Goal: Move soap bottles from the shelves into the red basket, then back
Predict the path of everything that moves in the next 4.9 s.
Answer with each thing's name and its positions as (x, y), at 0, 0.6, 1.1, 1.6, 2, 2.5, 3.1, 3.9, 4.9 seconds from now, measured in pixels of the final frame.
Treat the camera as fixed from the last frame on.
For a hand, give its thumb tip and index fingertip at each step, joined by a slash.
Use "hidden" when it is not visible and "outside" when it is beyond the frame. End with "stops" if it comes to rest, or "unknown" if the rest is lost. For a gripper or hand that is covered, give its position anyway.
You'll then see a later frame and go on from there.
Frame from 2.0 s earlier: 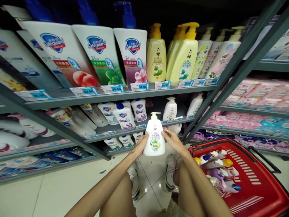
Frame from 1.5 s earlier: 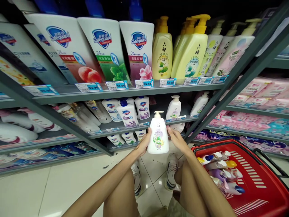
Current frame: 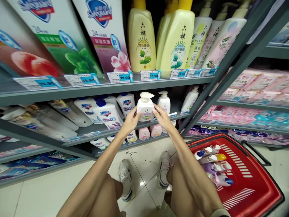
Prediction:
left hand: (143, 112)/(144, 105) (144, 112)/(145, 107) (144, 111)/(145, 107) (145, 115)/(144, 109) (144, 117)/(141, 116) (154, 122)/(154, 118) (152, 120)/(151, 120) (142, 118)/(140, 117) (145, 144)/(139, 145)
right hand: (154, 110)/(150, 103) (155, 109)/(151, 103) (153, 116)/(155, 106) (164, 116)/(162, 112) (162, 118)/(161, 117) (159, 120)/(157, 117) (159, 118)/(159, 118) (153, 119)/(156, 109) (201, 132)/(198, 129)

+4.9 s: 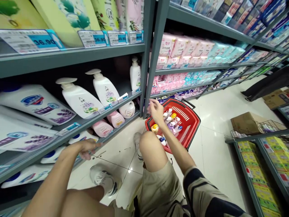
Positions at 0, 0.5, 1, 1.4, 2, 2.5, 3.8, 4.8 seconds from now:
yellow pump soap bottle: (155, 129) (155, 129) (157, 128) (160, 127) (90, 131) (63, 127) (49, 95) hidden
right hand: (150, 103)/(149, 102) (162, 129)/(161, 126) unknown

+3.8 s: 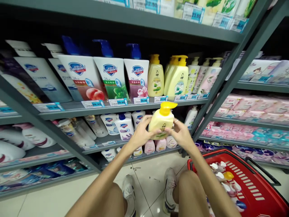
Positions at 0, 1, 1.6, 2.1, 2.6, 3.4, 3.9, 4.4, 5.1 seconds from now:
yellow pump soap bottle: (162, 122) (163, 78) (162, 79) (160, 79) (161, 80) (159, 83) stops
left hand: (162, 129)/(158, 121) (160, 83)/(160, 74) (160, 80)/(157, 68) (157, 76)/(156, 67) (160, 73)/(159, 71) (155, 96)/(153, 98) (162, 122)/(161, 119) (148, 162)/(143, 162) (150, 166)/(145, 167)
right hand: (165, 129)/(164, 117) (167, 81)/(165, 74) (165, 83)/(167, 75) (167, 70)/(166, 69) (163, 68)/(163, 75) (168, 97)/(167, 98) (175, 122)/(174, 117) (200, 174)/(190, 170) (220, 196)/(221, 196)

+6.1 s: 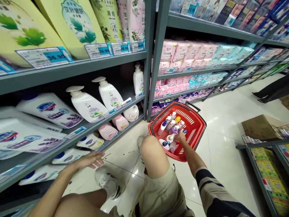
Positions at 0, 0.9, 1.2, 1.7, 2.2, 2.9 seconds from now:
white Dove bottle with pink pump: (177, 139) (124, 136) (94, 141) (93, 151) (104, 148) (87, 149)
right hand: (177, 135)/(179, 135) (126, 124)/(128, 124) (93, 118)/(99, 119) (96, 153)/(96, 146) (109, 152)/(106, 143) (89, 149)/(95, 143)

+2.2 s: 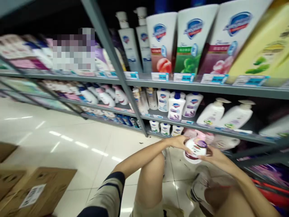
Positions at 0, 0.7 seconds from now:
white Dove bottle with pink pump: (195, 149) (192, 140)
left hand: (191, 157)/(193, 146) (191, 140)/(189, 139)
right hand: (197, 156)/(195, 146) (197, 143)/(195, 141)

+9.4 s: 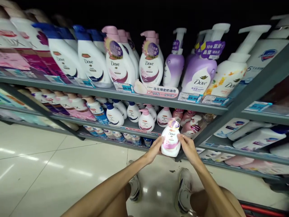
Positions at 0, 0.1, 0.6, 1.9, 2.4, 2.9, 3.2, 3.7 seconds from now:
white Dove bottle with pink pump: (171, 140) (172, 140) (169, 144) (161, 141) (167, 114) (151, 44) (149, 66) (149, 65)
left hand: (165, 137)/(169, 137) (166, 138)/(169, 136) (163, 139)/(167, 138) (152, 138)/(155, 134) (147, 122)/(153, 101) (133, 56)/(139, 39) (129, 81)/(136, 64) (134, 90)/(140, 74)
right hand: (178, 134)/(174, 135) (178, 134)/(174, 135) (175, 137)/(171, 136) (167, 144)/(165, 133) (176, 133)/(175, 108) (154, 48)/(159, 30) (152, 70)/(155, 59) (153, 72)/(157, 69)

